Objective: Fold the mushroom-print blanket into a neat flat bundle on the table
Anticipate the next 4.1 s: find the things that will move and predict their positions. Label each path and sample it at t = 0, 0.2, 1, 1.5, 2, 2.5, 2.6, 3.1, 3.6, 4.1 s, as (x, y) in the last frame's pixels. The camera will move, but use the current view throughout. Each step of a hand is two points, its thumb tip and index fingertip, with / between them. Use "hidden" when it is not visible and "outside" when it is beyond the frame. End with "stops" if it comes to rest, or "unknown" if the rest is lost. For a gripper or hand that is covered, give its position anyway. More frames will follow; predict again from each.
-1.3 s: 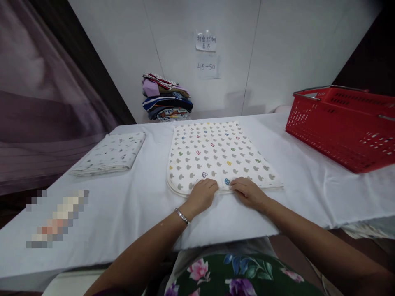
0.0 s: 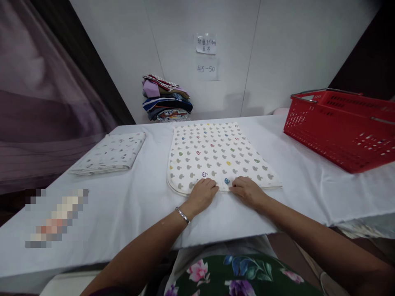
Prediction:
left hand: (215, 190)/(216, 192) (215, 191)/(216, 193) (214, 189)/(215, 190) (216, 188)/(219, 190) (218, 187)/(224, 187) (228, 186)/(225, 190) (229, 185)/(225, 189) (226, 178)/(225, 183) (226, 177)/(225, 181) (233, 187)/(231, 189)
right hand: (232, 190)/(231, 193) (232, 190)/(231, 193) (232, 189)/(228, 188) (240, 189)/(234, 186) (274, 178)/(277, 181) (277, 179)/(277, 178) (275, 178)/(274, 178) (262, 174)/(260, 178) (262, 173)/(261, 176) (274, 185)/(268, 184)

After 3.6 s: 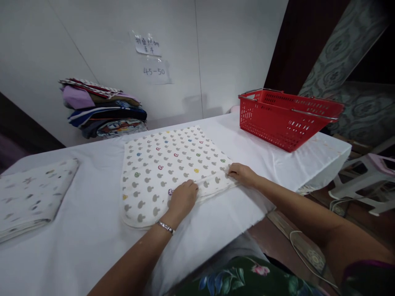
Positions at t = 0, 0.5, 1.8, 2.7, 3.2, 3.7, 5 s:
left hand: (196, 189)/(197, 193) (205, 198)/(204, 200) (208, 194)/(207, 199) (208, 198)/(209, 198) (204, 200)/(209, 198) (205, 202)/(212, 199) (207, 205)/(212, 203)
right hand: (230, 174)/(229, 176) (241, 182)/(237, 183) (243, 182)/(240, 184) (247, 171)/(246, 174) (242, 180)/(249, 181) (245, 179)/(248, 176) (184, 184)/(177, 174)

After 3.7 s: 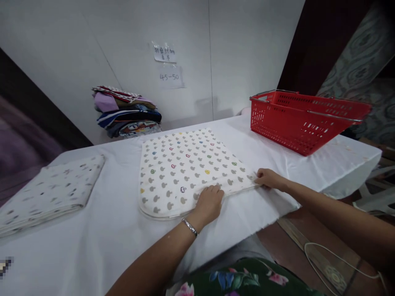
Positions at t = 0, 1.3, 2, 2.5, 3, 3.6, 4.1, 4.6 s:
right hand: (254, 181)/(258, 178) (194, 182)/(188, 172) (183, 184)/(174, 173) (192, 162)/(191, 155) (232, 188)/(224, 183) (228, 195)/(221, 193) (228, 193)/(223, 192) (229, 197)/(222, 195)

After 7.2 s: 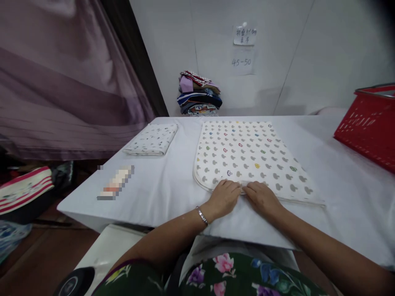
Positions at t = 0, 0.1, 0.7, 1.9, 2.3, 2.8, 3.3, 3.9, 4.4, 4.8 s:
left hand: (236, 194)/(238, 195) (228, 194)/(230, 193) (213, 186)/(214, 187) (217, 187)/(216, 190) (220, 189)/(218, 190) (216, 186)/(218, 186) (214, 186)/(222, 186) (217, 195)/(221, 192) (219, 188)/(219, 189) (218, 187)/(220, 188)

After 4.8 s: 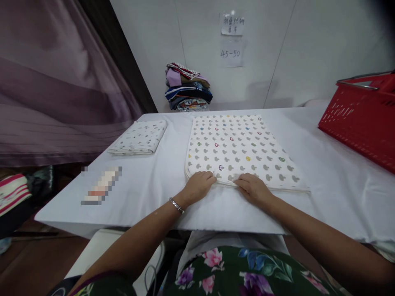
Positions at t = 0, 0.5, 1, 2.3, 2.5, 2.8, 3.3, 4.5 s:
left hand: (210, 182)/(212, 184) (212, 188)/(215, 186) (212, 187)/(213, 189) (210, 191)/(217, 187) (210, 191)/(216, 184) (213, 193)/(214, 192) (209, 195)/(210, 194) (187, 179)/(190, 184)
right hand: (238, 186)/(235, 186) (238, 185)/(234, 185) (238, 186)/(236, 187) (229, 190)/(228, 191) (224, 189)/(223, 190) (223, 190)/(223, 193) (218, 191)/(218, 196) (218, 190)/(212, 190)

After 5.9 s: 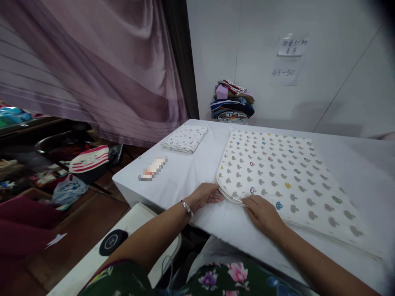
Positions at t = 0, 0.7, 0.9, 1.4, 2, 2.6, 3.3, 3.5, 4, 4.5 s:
left hand: (221, 186)/(223, 190) (219, 189)/(213, 183) (218, 190)/(215, 185) (221, 187)/(217, 189) (216, 192)/(213, 188) (214, 193)/(219, 185) (213, 202)/(220, 188) (216, 198)/(220, 189) (213, 194)/(219, 191) (217, 195)/(220, 197)

